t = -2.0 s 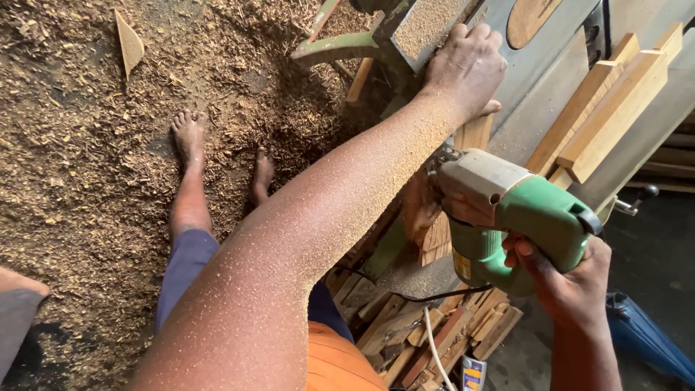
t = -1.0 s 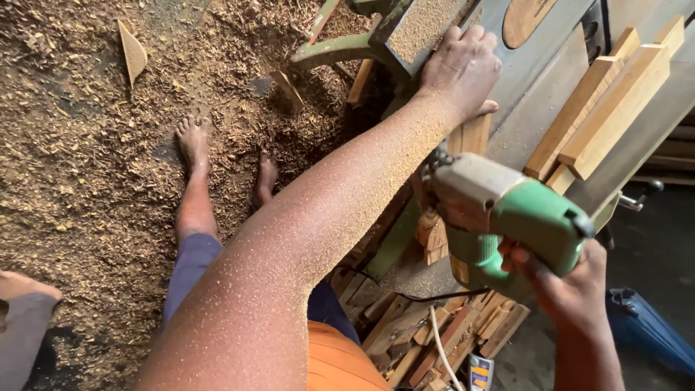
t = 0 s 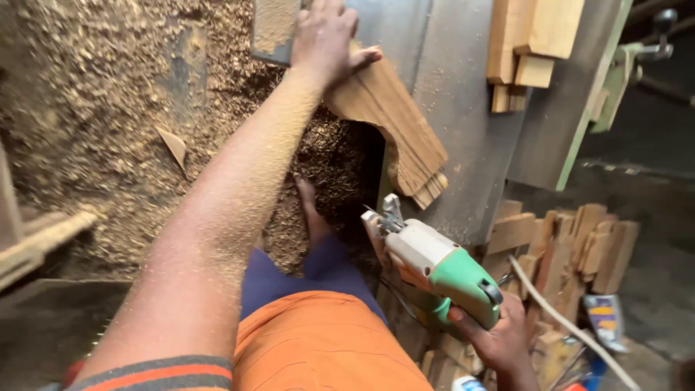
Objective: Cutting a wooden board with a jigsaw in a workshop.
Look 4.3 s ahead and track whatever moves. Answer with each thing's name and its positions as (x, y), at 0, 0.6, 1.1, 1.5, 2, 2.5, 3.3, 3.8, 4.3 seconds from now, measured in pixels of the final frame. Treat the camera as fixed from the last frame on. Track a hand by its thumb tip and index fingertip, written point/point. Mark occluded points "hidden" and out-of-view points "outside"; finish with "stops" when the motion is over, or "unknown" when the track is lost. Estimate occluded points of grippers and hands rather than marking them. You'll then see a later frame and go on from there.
green and silver jigsaw: (434, 269) (511, 300) (580, 281) (530, 235) (504, 191) (475, 163) (509, 126) stops
dark-grained board with curved cut: (382, 111) (410, 98) (440, 105) (512, 98) (512, 98) (472, 35) outside outside outside
left hand: (375, 57)/(347, 34) (342, 112)/(333, 24) (325, 101)/(333, 27) (294, 123)/(294, 61) (288, 153)/(268, 96) (394, 72)/outside outside outside unknown
right hand: (449, 314)/(456, 297) (497, 330)/(495, 312) (563, 303)/(560, 273) (534, 252)/(517, 229) (521, 210)/(501, 191) (508, 179)/(483, 179) (489, 176)/(488, 188) (490, 159)/(502, 163) (460, 163)/(478, 162)

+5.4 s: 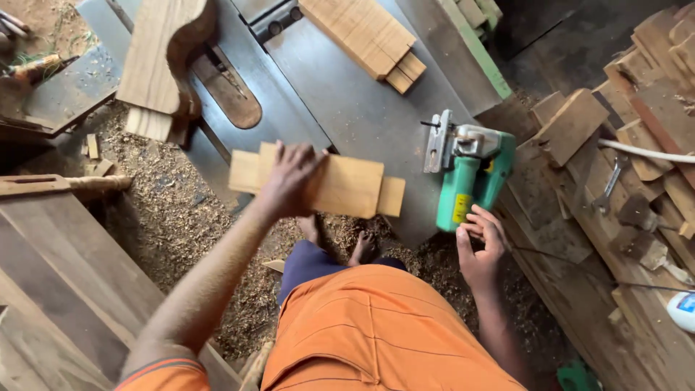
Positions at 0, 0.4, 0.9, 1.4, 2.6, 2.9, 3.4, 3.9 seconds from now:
light wooden board with tenon ends: (319, 182) (320, 166) (332, 188) (344, 207) (324, 198) (331, 193) (332, 191) (338, 197)
left hand: (313, 215)/(325, 150) (321, 203)/(326, 140) (246, 348)/(239, 316) (356, 385)/outside (374, 383)/(389, 390) (334, 351)/(332, 349) (315, 286)/(306, 282) (313, 150)/(299, 137)
right hand: (459, 227)/(468, 216) (460, 233)/(467, 220) (412, 244)/(412, 230) (398, 250)/(396, 234) (315, 206)/(310, 164) (306, 183)/(301, 148) (307, 176)/(307, 147) (366, 190)/(366, 173)

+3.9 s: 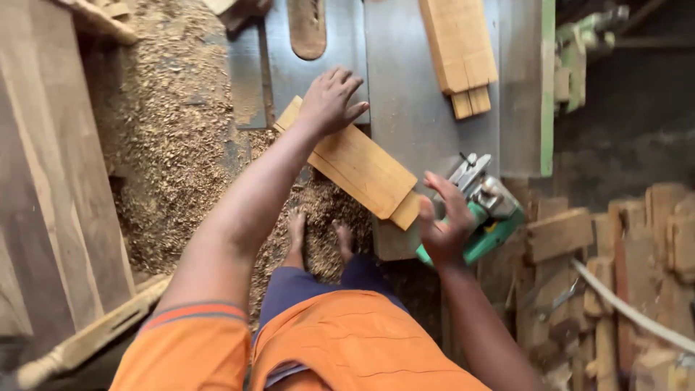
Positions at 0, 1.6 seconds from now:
green and silver jigsaw: (480, 212) (456, 176)
right hand: (426, 194)/(434, 175) (491, 185)/(471, 181)

